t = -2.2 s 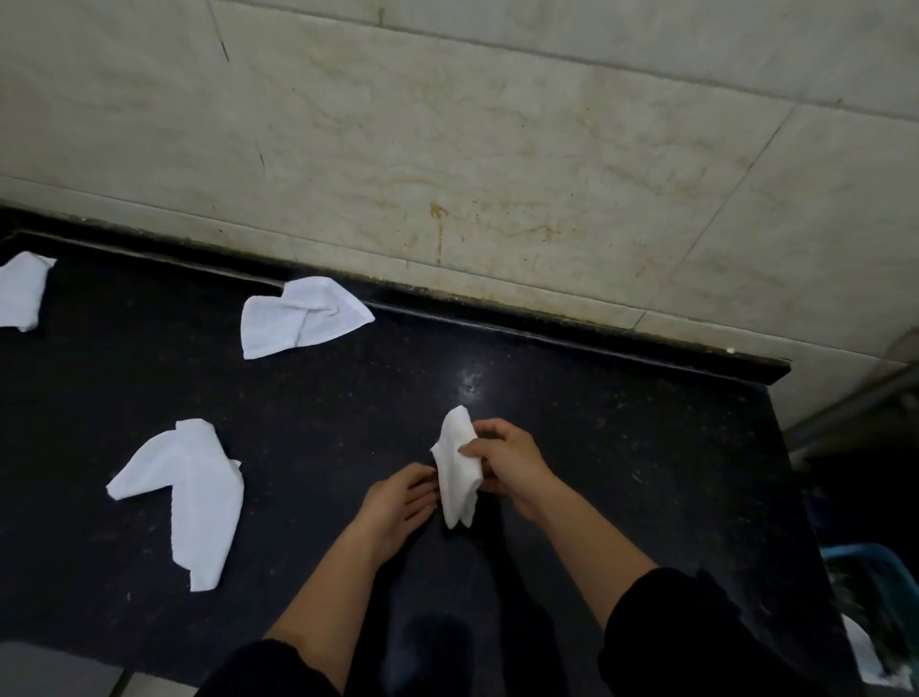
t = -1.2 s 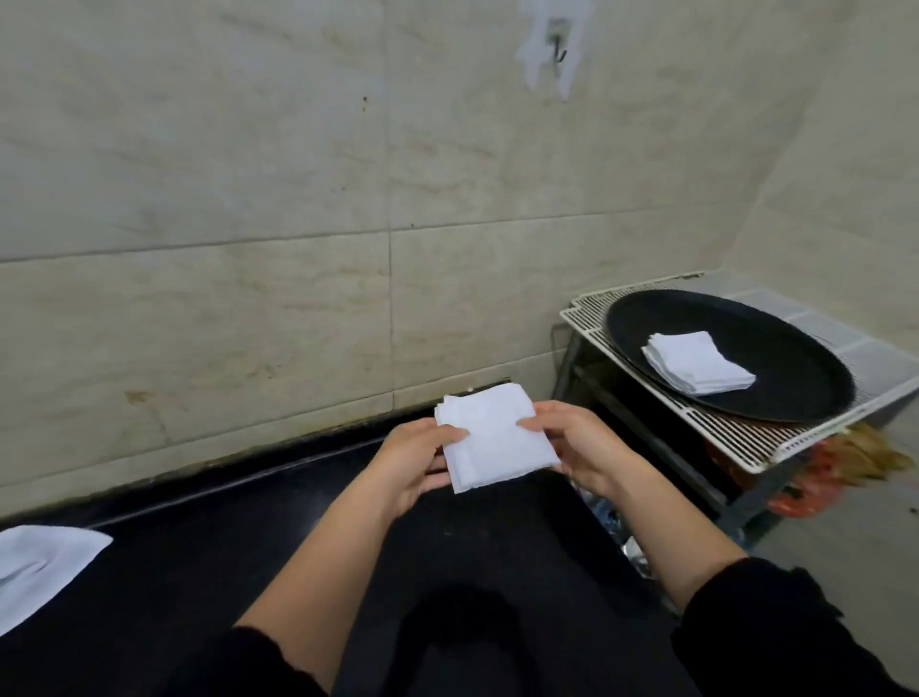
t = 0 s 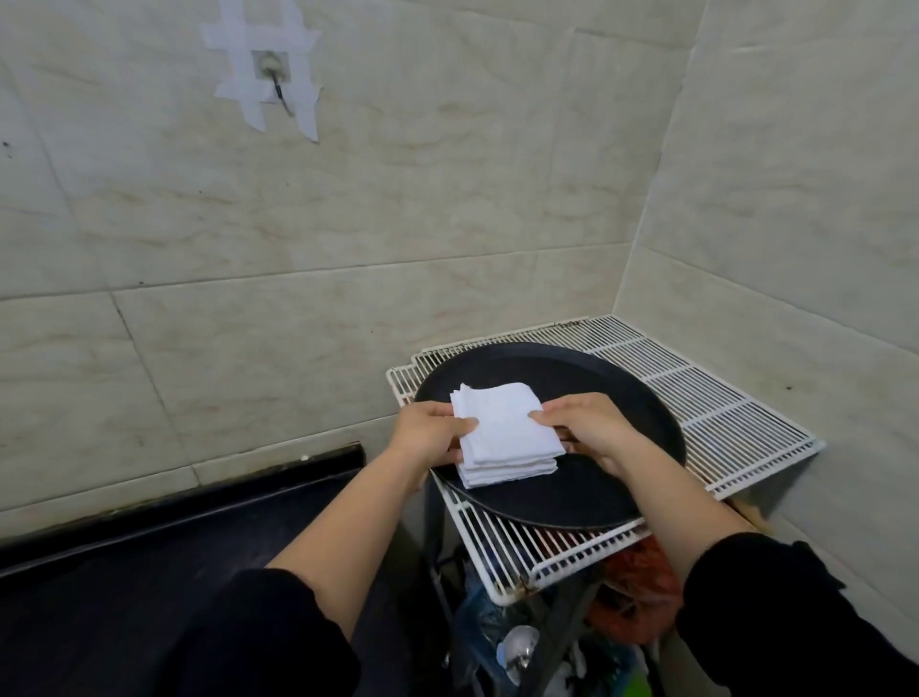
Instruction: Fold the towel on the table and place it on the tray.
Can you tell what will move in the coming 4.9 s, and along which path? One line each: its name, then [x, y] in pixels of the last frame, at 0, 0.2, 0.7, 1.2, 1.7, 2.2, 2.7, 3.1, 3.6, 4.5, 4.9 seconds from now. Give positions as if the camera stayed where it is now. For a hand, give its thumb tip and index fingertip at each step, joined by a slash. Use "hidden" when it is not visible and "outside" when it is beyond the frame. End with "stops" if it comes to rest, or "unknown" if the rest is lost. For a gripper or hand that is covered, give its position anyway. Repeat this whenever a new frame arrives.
white towel: [504, 423] [499, 425] [493, 430] [478, 439] hidden hidden hidden hidden hidden hidden hidden
left hand: [475, 423]/[471, 415] [470, 431]/[460, 423] [433, 408]/[420, 399] [147, 532]/[136, 526] outside unknown
right hand: [531, 417]/[534, 416] [524, 424]/[528, 424] [497, 392]/[504, 381] [229, 504]/[241, 480] outside outside outside outside outside outside outside

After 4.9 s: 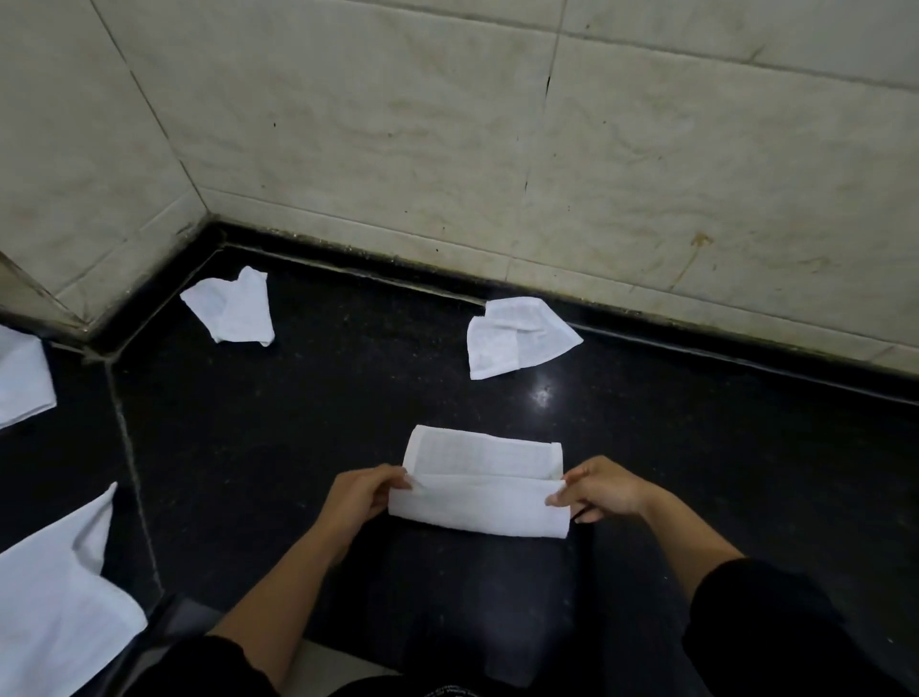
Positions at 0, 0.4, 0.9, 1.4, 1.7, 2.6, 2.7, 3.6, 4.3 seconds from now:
white towel: [481, 484] [483, 475] [484, 470] [484, 470] [483, 471] [475, 472] [465, 473] [451, 473] [447, 465]
left hand: [404, 474]/[413, 484] [407, 463]/[427, 442] [411, 456]/[414, 433] [431, 515]/[439, 495] [424, 502]/[429, 490] [418, 487]/[407, 484] [418, 490]/[409, 488] [406, 484]/[411, 491] [426, 490]/[418, 489]
right hand: [548, 503]/[551, 503] [557, 461]/[558, 468] [556, 450]/[569, 450] [548, 495]/[574, 507] [538, 509]/[550, 531] [532, 465]/[538, 465] [499, 465]/[505, 460] [474, 464]/[463, 463] [460, 451]/[463, 441]

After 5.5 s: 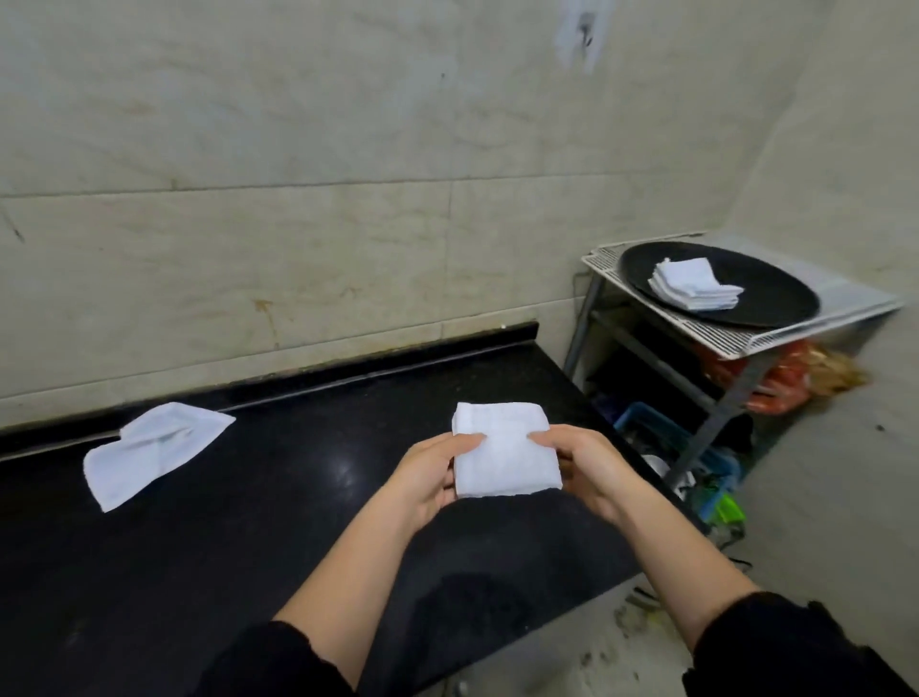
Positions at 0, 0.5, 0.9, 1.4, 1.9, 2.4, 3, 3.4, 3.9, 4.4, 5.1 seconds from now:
white towel: [504, 450] [656, 365] [702, 302] [697, 276] [680, 283] [677, 287] [677, 287] hidden hidden hidden hidden
left hand: [485, 439]/[487, 436] [652, 343]/[645, 347] [695, 281]/[696, 282] [702, 257]/[696, 261] [692, 271]/[680, 273] [639, 261]/[636, 266] [435, 423]/[433, 434] [232, 580]/[233, 589] [102, 576]/[104, 585] [112, 508]/[112, 509] [110, 471]/[114, 484]
right hand: [534, 441]/[525, 439] [703, 347]/[692, 344] [741, 277]/[735, 277] [731, 256]/[726, 257] [715, 270]/[716, 273] [674, 253]/[672, 243] [481, 403]/[466, 385] [317, 528]/[305, 504] [211, 509]/[209, 488] [205, 455]/[208, 448] [212, 423]/[209, 428]

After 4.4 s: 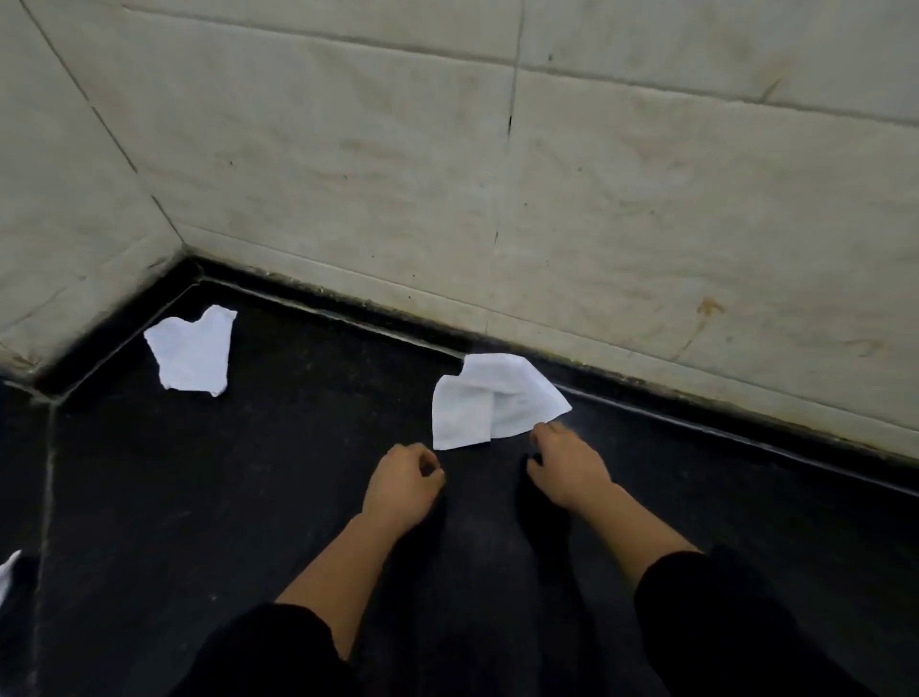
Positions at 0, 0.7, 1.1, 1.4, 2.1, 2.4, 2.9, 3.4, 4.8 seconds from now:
white towel: [492, 400] [488, 401] [498, 471] [501, 516] [500, 559] [498, 585] [503, 550] [508, 537] [502, 592]
left hand: [439, 469]/[437, 466] [445, 414]/[443, 427] [415, 454]/[419, 459] [409, 557]/[409, 557] [402, 613]/[405, 602] [401, 663]/[397, 583] [420, 572]/[436, 558] [440, 490]/[437, 500] [418, 603]/[408, 620]
right hand: [533, 458]/[537, 448] [543, 407]/[535, 407] [583, 452]/[590, 451] [589, 521]/[605, 507] [548, 627]/[555, 646] [558, 686]/[567, 696] [609, 598]/[585, 590] [588, 525]/[591, 537] [586, 656]/[594, 660]

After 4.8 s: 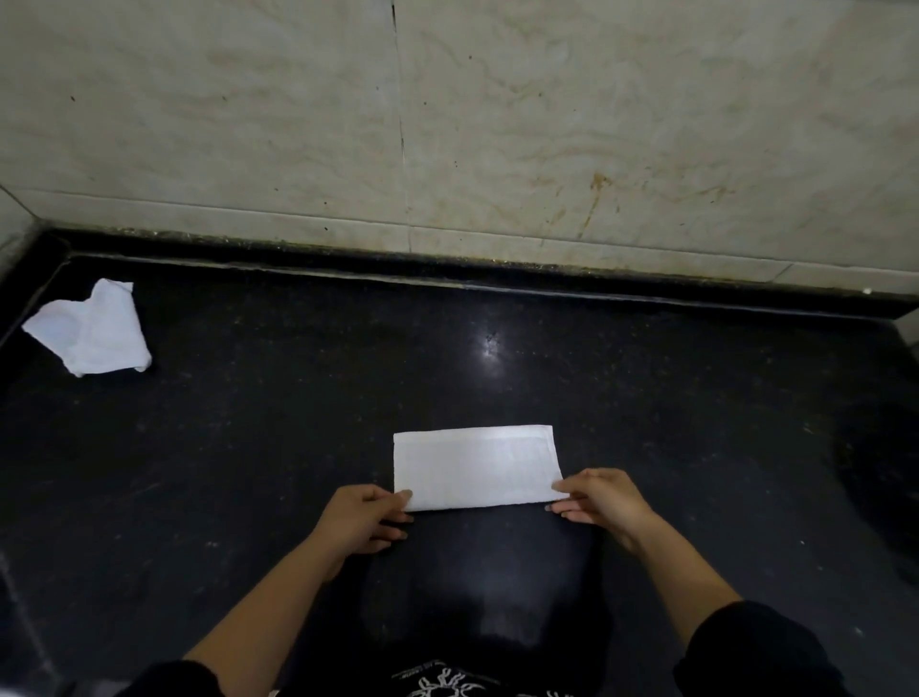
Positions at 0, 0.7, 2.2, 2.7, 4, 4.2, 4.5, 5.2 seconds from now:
white towel: [477, 467] [473, 475] [435, 480] [415, 469] outside outside outside outside
left hand: [411, 489]/[405, 506] [399, 485]/[386, 486] [402, 478]/[391, 496] [399, 486]/[395, 489] [907, 540]/[886, 523] outside outside outside
right hand: [553, 484]/[560, 485] [541, 462]/[548, 463] [481, 468]/[484, 466] [421, 457]/[424, 450] outside outside outside outside

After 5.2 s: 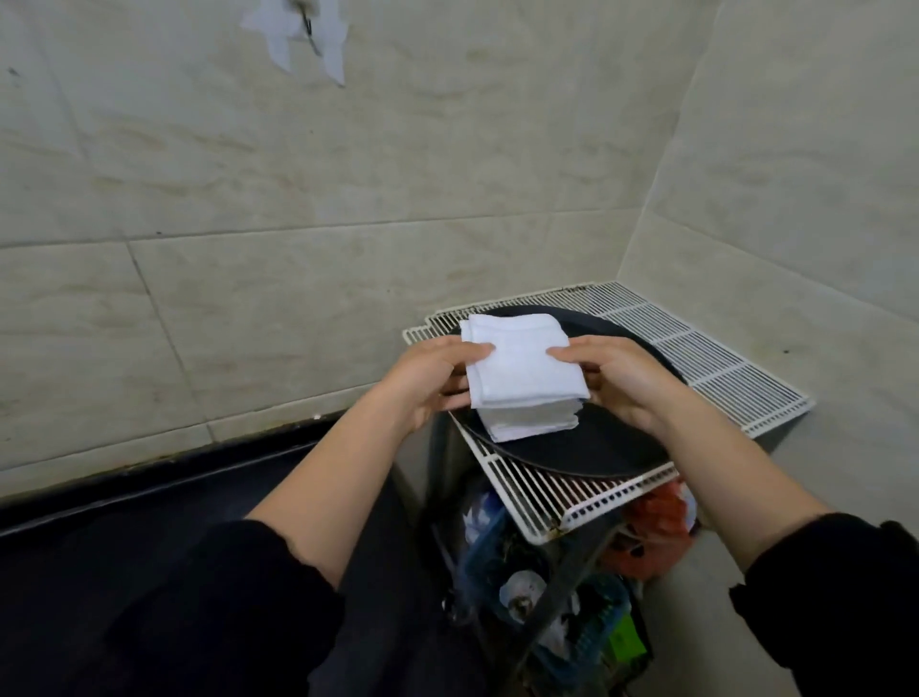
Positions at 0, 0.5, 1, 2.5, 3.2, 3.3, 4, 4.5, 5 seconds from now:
left hand: [492, 350]/[485, 346] [508, 351]/[503, 347] [499, 373]/[483, 368] outside unknown
right hand: [546, 357]/[542, 352] [552, 348]/[549, 347] [546, 368]/[547, 368] outside unknown

